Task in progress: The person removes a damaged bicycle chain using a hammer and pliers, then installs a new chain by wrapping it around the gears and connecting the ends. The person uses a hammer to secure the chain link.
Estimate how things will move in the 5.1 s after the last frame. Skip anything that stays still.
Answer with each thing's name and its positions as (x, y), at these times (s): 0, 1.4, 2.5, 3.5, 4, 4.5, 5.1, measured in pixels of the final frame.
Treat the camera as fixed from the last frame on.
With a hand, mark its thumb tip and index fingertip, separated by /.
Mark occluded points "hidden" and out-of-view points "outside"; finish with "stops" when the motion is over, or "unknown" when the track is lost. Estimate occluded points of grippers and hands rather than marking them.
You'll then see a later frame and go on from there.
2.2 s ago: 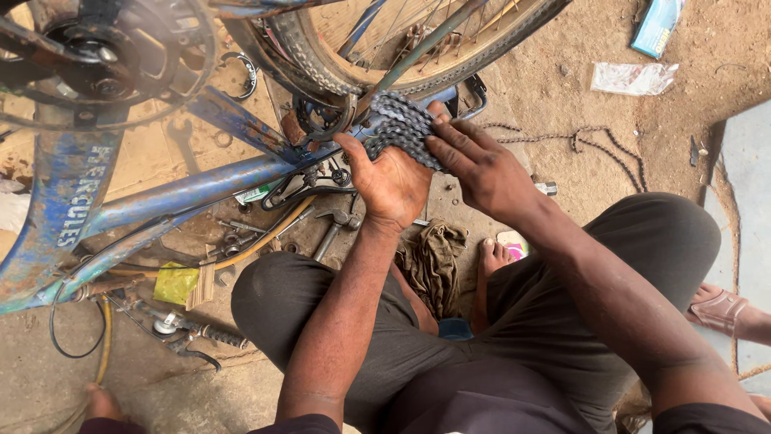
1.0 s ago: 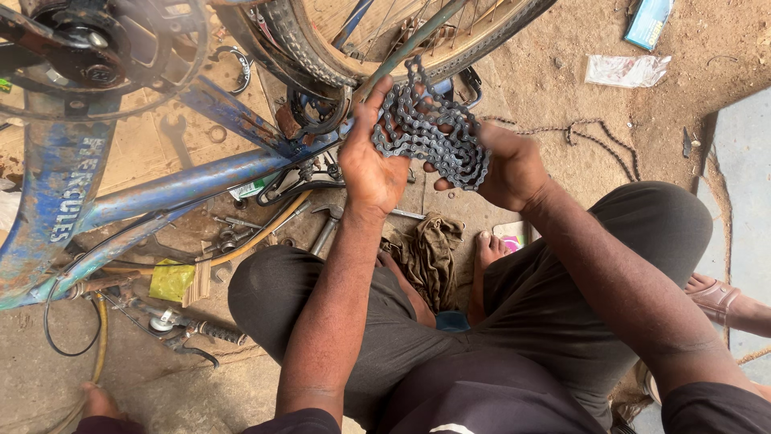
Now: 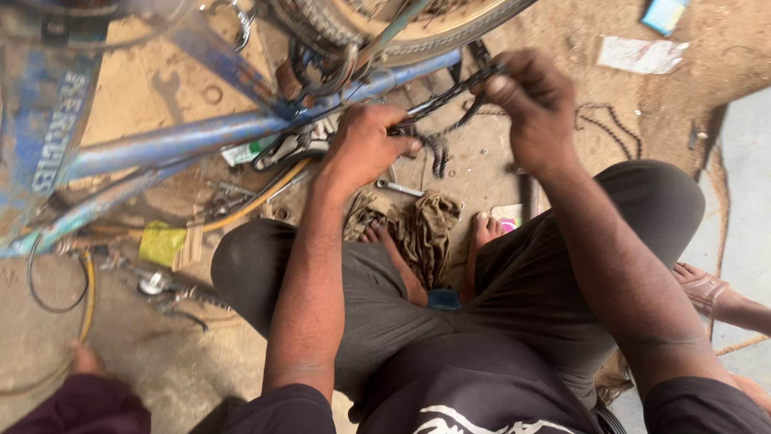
dark gray new bicycle chain: (443, 106) (378, 120) (328, 104) (373, 84) (389, 89) (391, 93) (392, 97)
silver metal pliers: hidden (393, 166) (393, 166) (452, 139) (429, 145) stops
left hand: (416, 146)/(406, 130) (374, 128)/(366, 114) (310, 97)/(311, 85) (382, 95)/(381, 74) (395, 98)/(397, 79) (399, 99)/(400, 82) (397, 105)/(398, 88)
right hand: (490, 77)/(490, 83) (405, 136)/(403, 119) (409, 159)/(411, 165) (440, 179)/(427, 169) (451, 194)/(431, 155) (453, 182)/(438, 160) (454, 179)/(436, 160)

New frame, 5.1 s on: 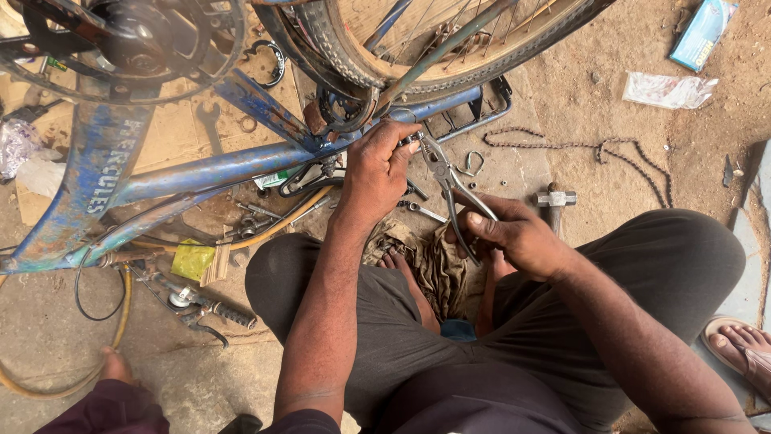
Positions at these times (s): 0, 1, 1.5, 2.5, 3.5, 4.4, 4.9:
dark gray new bicycle chain: (411, 139) (440, 147) (451, 166) (450, 162) (455, 161) (460, 157) (461, 175)
silver metal pliers: (448, 183) (505, 204) (537, 215) (537, 215) (537, 215) (537, 215) (519, 200)
left hand: (416, 145)/(418, 130) (443, 145)/(443, 132) (463, 169)/(459, 154) (457, 171)/(452, 154) (458, 166)/(455, 154) (460, 161)/(461, 151) (459, 167)/(463, 158)
right hand: (469, 217)/(453, 197) (487, 170)/(503, 155) (469, 165)/(471, 156) (459, 170)/(469, 166) (460, 166)/(469, 165) (466, 163)/(475, 164) (479, 167)/(480, 169)

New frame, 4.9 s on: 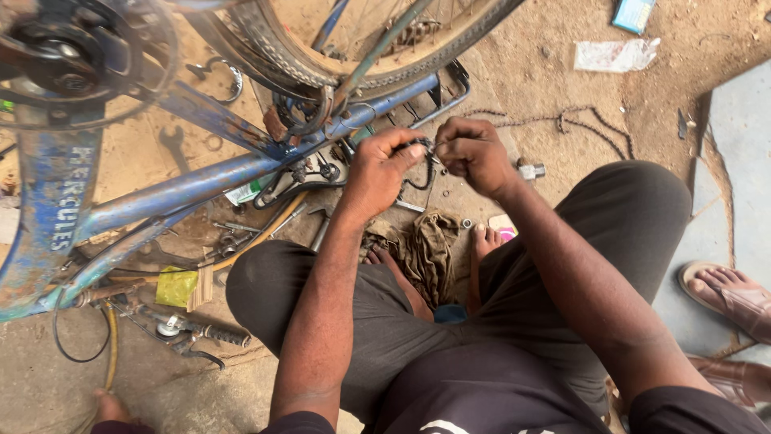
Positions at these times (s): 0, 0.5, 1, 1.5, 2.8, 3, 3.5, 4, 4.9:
dark gray new bicycle chain: (425, 159) (421, 158) (412, 160) (419, 157) (422, 143) (426, 146) (423, 147) (426, 158) (417, 169)
silver metal pliers: (485, 176) (470, 167) (480, 182) stops
left hand: (422, 152)/(425, 143) (417, 149)/(414, 138) (408, 155)/(407, 144) (404, 151)/(401, 141) (421, 144)/(408, 135) (421, 142)/(410, 132) (425, 143)/(416, 138) (415, 143)/(421, 158) (409, 135)/(405, 154)
right hand: (442, 150)/(443, 151) (460, 179)/(457, 165) (455, 157)/(460, 164) (424, 159)/(414, 152) (436, 147)/(433, 148) (435, 148)/(432, 151) (435, 149)/(433, 153) (434, 147)/(428, 144) (420, 143)/(421, 152)

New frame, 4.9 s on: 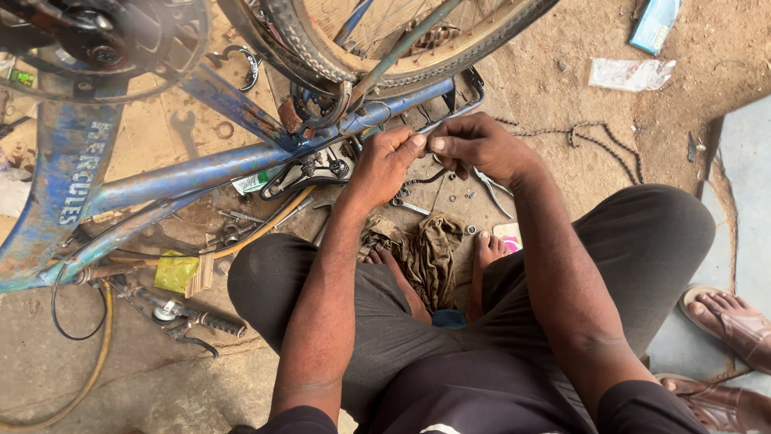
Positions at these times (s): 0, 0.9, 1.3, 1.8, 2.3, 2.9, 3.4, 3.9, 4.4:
dark gray new bicycle chain: (429, 171) (427, 170) (423, 169) (415, 175) (400, 190) (415, 178) (388, 192) (386, 192) (382, 196)
left hand: (424, 136)/(418, 155) (424, 138)/(414, 156) (410, 137)/(410, 150) (405, 131)/(408, 137) (395, 113)/(400, 127) (425, 138)/(422, 143) (333, 111)/(337, 114) (329, 103)/(335, 112) (350, 115)/(354, 100)
right hand: (434, 145)/(434, 155) (432, 134)/(429, 140) (428, 148)/(429, 145) (419, 141)/(423, 140) (405, 166)/(407, 158) (428, 133)/(427, 131) (494, 143)/(490, 138) (497, 154)/(494, 153) (489, 144)/(485, 144)

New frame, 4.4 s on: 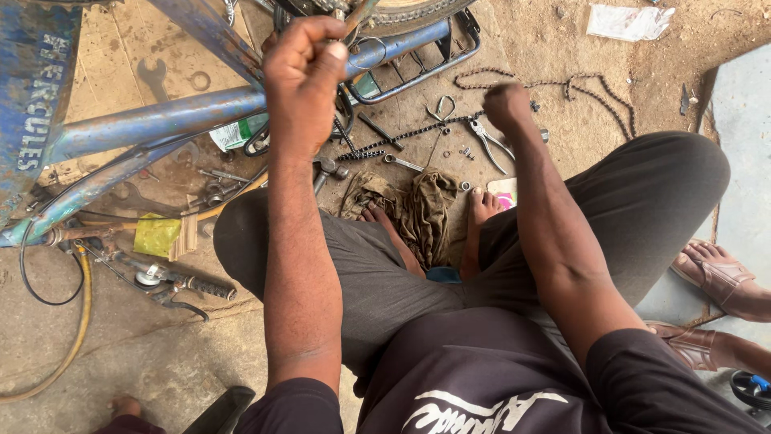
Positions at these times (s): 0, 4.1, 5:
dark gray new bicycle chain: (373, 147) (42, 11) outside
left hand: (342, 46)/(346, 27) (95, 32)/(106, 31) (207, 80)/(202, 76)
right hand: (483, 95)/(479, 96) outside outside

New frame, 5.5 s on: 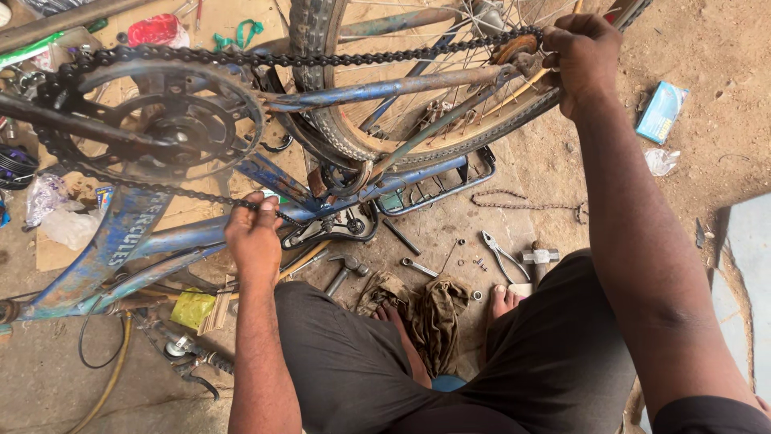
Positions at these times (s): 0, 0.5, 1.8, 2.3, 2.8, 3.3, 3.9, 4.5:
dark gray new bicycle chain: (163, 54) (173, 183) (169, 46) (188, 73) (180, 70) (184, 72) (235, 76) (234, 78)
left hand: (268, 204)/(264, 196) (258, 186)/(260, 176) (401, 166)/(382, 130) (375, 111)/(373, 109) (410, 121)/(410, 108) (437, 129)/(433, 118) (510, 46)/(517, 32) (517, 62)/(513, 38)
right hand: (550, 35)/(557, 29) (355, 225)/(345, 193) (413, 137)/(415, 126) (454, 141)/(446, 139) (425, 146)/(422, 121) (461, 117)/(459, 115) (511, 91)/(508, 89) (528, 66)/(512, 71)

